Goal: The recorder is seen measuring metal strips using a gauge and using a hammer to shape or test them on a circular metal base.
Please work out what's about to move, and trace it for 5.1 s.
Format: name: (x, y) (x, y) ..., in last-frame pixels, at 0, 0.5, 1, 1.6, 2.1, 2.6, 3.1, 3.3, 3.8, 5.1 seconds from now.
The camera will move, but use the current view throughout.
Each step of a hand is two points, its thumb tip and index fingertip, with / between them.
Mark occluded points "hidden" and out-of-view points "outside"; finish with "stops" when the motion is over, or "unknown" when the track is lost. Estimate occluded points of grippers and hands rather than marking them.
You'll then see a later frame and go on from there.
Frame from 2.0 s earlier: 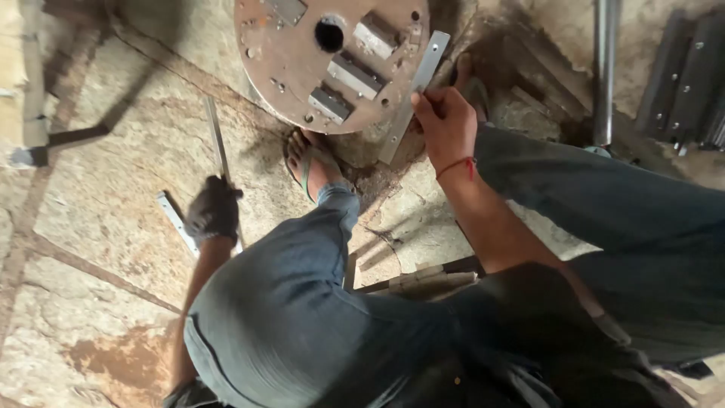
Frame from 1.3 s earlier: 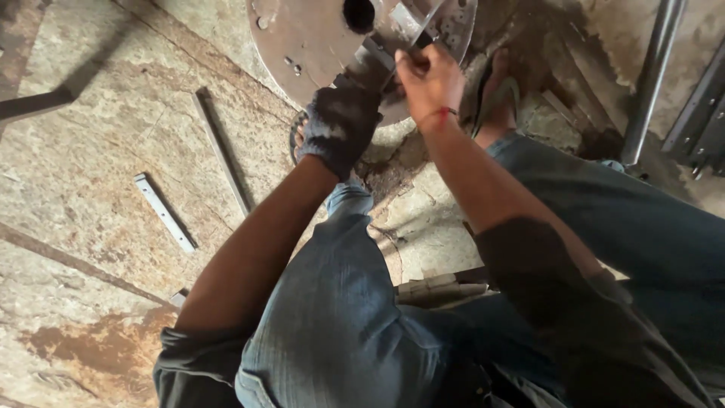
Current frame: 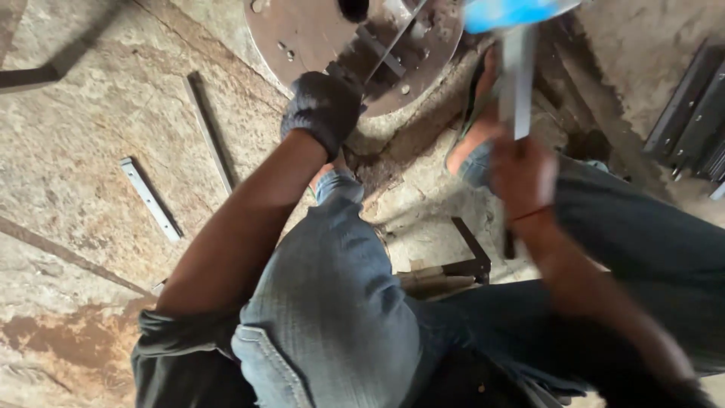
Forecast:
flat metal strip with holes: (392, 46) (380, 59) (374, 64) (371, 62) (375, 61) (380, 59) (378, 54) (378, 65) (382, 70) (365, 62)
blue-headed hammer with steel handle: (518, 91) (446, 93) (428, 97) (436, 97) (434, 90) (429, 98) (430, 97) (436, 97) (456, 96) (636, 24)
left hand: (354, 80)/(337, 76) (358, 87)/(348, 84) (359, 101)/(348, 95) (343, 103)/(332, 105) (350, 86)/(343, 84) (365, 90)/(356, 87) (357, 86)/(351, 88) (364, 102)/(355, 95) (358, 129)/(341, 124) (347, 141)/(327, 114)
right hand: (501, 136)/(504, 139) (439, 140)/(457, 141) (436, 142)/(459, 141) (436, 139)/(457, 145) (433, 135)/(455, 141) (432, 144)/(455, 148) (430, 145)/(455, 149) (436, 141)/(457, 146) (450, 139)/(469, 146) (364, 89)/(355, 75)

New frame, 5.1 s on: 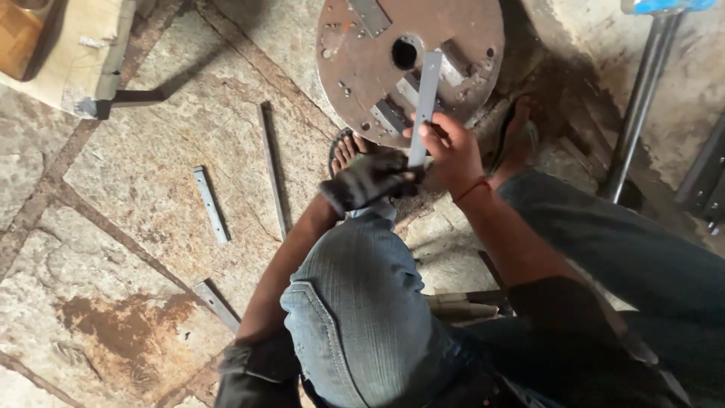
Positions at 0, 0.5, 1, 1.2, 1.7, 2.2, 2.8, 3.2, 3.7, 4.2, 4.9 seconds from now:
flat metal strip with holes: (425, 110) (467, 158) (595, 202) (642, 225) (624, 212) (636, 220) (663, 239) (612, 223) (619, 219) stops
long steel straightedge bar: (273, 172) (277, 189) (520, 187) (612, 198) (591, 199) (601, 204) (592, 195) (566, 177) (577, 188) (577, 184) (570, 182)
left hand: (401, 170)/(387, 147) (288, 191)/(277, 189) (544, 228)/(551, 102) (622, 239)/(626, 133) (616, 221)/(617, 151) (626, 228)/(626, 158) (603, 217)/(616, 150) (591, 183)/(587, 117) (613, 196)/(603, 121) (609, 193)/(594, 131) (605, 194)/(587, 124)
right hand: (422, 129)/(415, 118) (463, 182)/(460, 163) (572, 250)/(596, 199) (611, 264)/(667, 228) (594, 249)/(646, 211) (614, 253)/(670, 214) (659, 263)/(668, 227) (622, 244)/(624, 205) (616, 240)/(631, 211) (618, 238)/(637, 199) (614, 236)/(638, 207)

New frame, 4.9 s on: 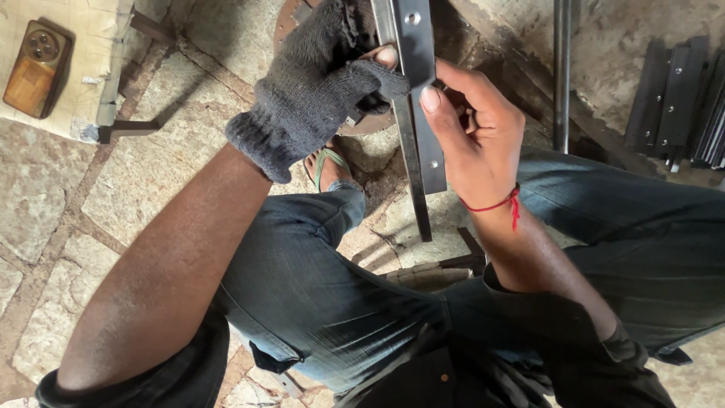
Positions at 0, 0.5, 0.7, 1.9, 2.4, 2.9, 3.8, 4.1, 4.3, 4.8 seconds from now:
flat metal strip with holes: (420, 79) (421, 82) (419, 84) (422, 90) (457, 88) (427, 88) stops
left hand: (393, 59)/(390, 32) (394, 61)/(391, 35) (395, 64)/(391, 32) (396, 72)/(390, 32) (398, 63)/(395, 39) (397, 66)/(395, 40) (397, 68)/(391, 34) (397, 73)/(387, 41) (398, 72)/(391, 41) (400, 71)/(392, 57)
right hand: (427, 95)/(430, 69) (427, 98)/(431, 67) (427, 101)/(431, 69) (433, 105)/(438, 82) (478, 79)/(446, 41) (431, 102)/(436, 74) (428, 103)/(434, 73) (427, 104)/(432, 72) (430, 104)/(433, 79) (432, 101)/(435, 69)

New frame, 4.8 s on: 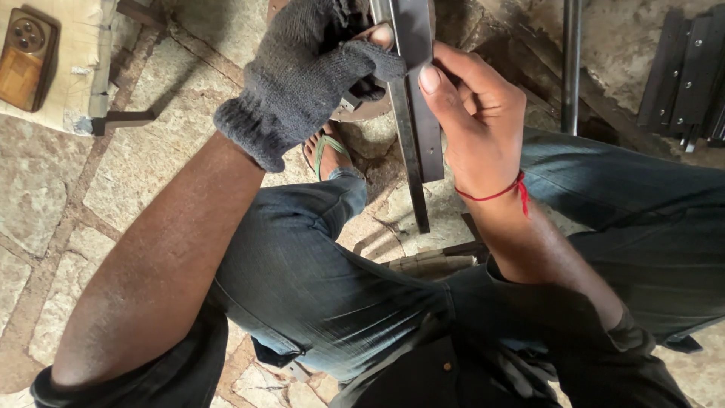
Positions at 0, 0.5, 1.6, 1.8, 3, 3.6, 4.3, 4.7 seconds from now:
flat metal strip with holes: (419, 62) (420, 62) (433, 72) (415, 71) (410, 82) (412, 77) (424, 81) (422, 84)
long steel straightedge bar: (392, 54) (393, 56) (391, 50) (393, 54) (386, 66) (387, 71) (397, 77) (394, 80)
left hand: (390, 49)/(382, 34) (382, 49)/(377, 35) (389, 53)/(381, 25) (387, 44)/(381, 21) (355, 19)/(365, 21) (354, 10)/(366, 12) (363, 19)/(368, 23) (366, 18)/(369, 30)
right hand: (426, 80)/(428, 45) (429, 80)/(426, 49) (437, 76)/(443, 41) (411, 95)/(422, 51) (411, 97)/(409, 66) (417, 95)/(414, 65) (435, 98)/(428, 72) (433, 100)/(421, 76)

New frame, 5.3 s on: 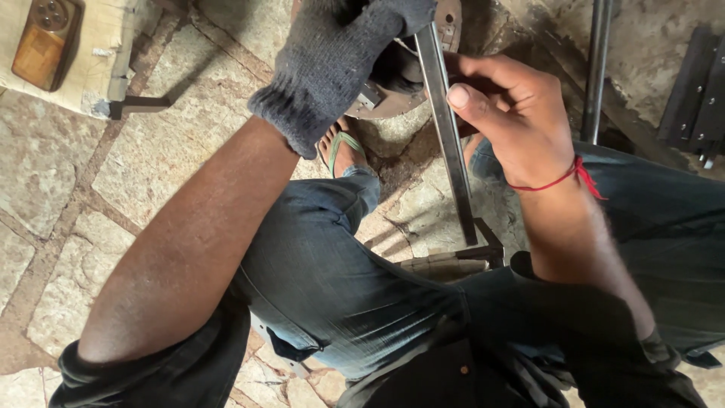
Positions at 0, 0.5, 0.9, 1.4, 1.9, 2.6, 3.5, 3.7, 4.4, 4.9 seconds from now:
flat metal strip with holes: (445, 77) (440, 72) (445, 72) (466, 59) (589, 41) (571, 48) (562, 42) (564, 38) (557, 53) (588, 30)
long steel straightedge bar: (432, 63) (431, 61) (437, 61) outside (286, 146) (451, 70) stops
blue-headed hammer with steel handle: (597, 59) (597, 59) (597, 59) (597, 59) (597, 59) (597, 59) (669, 36) (676, 20) (638, 40) (616, 63)
left hand: (395, 10)/(403, 19) (389, 8)/(393, 15) (398, 5)/(404, 6) outside (277, 148)/(271, 136) (528, 82)/(524, 82) (551, 51)/(546, 68) (552, 50)/(542, 65) (550, 53)/(549, 67) (562, 55)/(554, 65)
right hand: (455, 96)/(452, 71) (452, 92)/(448, 68) (456, 90)/(446, 68) (465, 53)/(493, 33) (624, 17)/(616, 19) (601, 35)/(605, 38) (624, 109)/(639, 113) (634, 94)/(633, 109) (610, 106)/(596, 125) (594, 122)/(587, 138)

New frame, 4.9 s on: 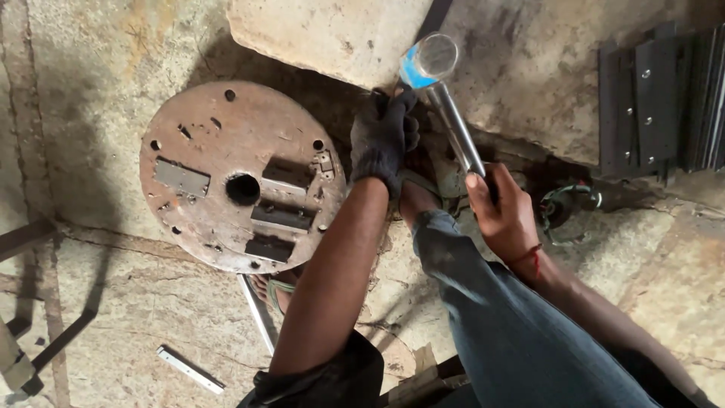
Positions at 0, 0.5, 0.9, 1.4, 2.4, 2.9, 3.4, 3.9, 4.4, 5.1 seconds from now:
flat metal strip with holes: (428, 28) (427, 38) (426, 33) (405, 83) (377, 104) (184, 348) (185, 329) stops
long steel straightedge bar: (261, 320) (261, 320) (261, 320) (261, 320) (261, 320) (261, 320) (261, 320) (257, 337) (286, 350) outside
blue-headed hammer with steel handle: (454, 125) (452, 132) (455, 129) (463, 102) hidden hidden hidden (494, 57) stops
flat metal strip with holes: hidden hidden hidden hidden hidden hidden hidden (631, 51) (660, 56) outside
left hand: (408, 90)/(408, 103) (405, 97)/(409, 105) (405, 97)/(410, 106) (397, 119)/(400, 129) (373, 157)/(368, 139) (181, 283)/(177, 296) (239, 311)/(240, 326) (284, 238)/(264, 237) (258, 284)/(229, 278) outside
right hand: (469, 177)/(475, 183) (471, 181)/(473, 178) (472, 179)/(473, 186) (480, 158)/(478, 163) (473, 121)/(474, 128) unknown

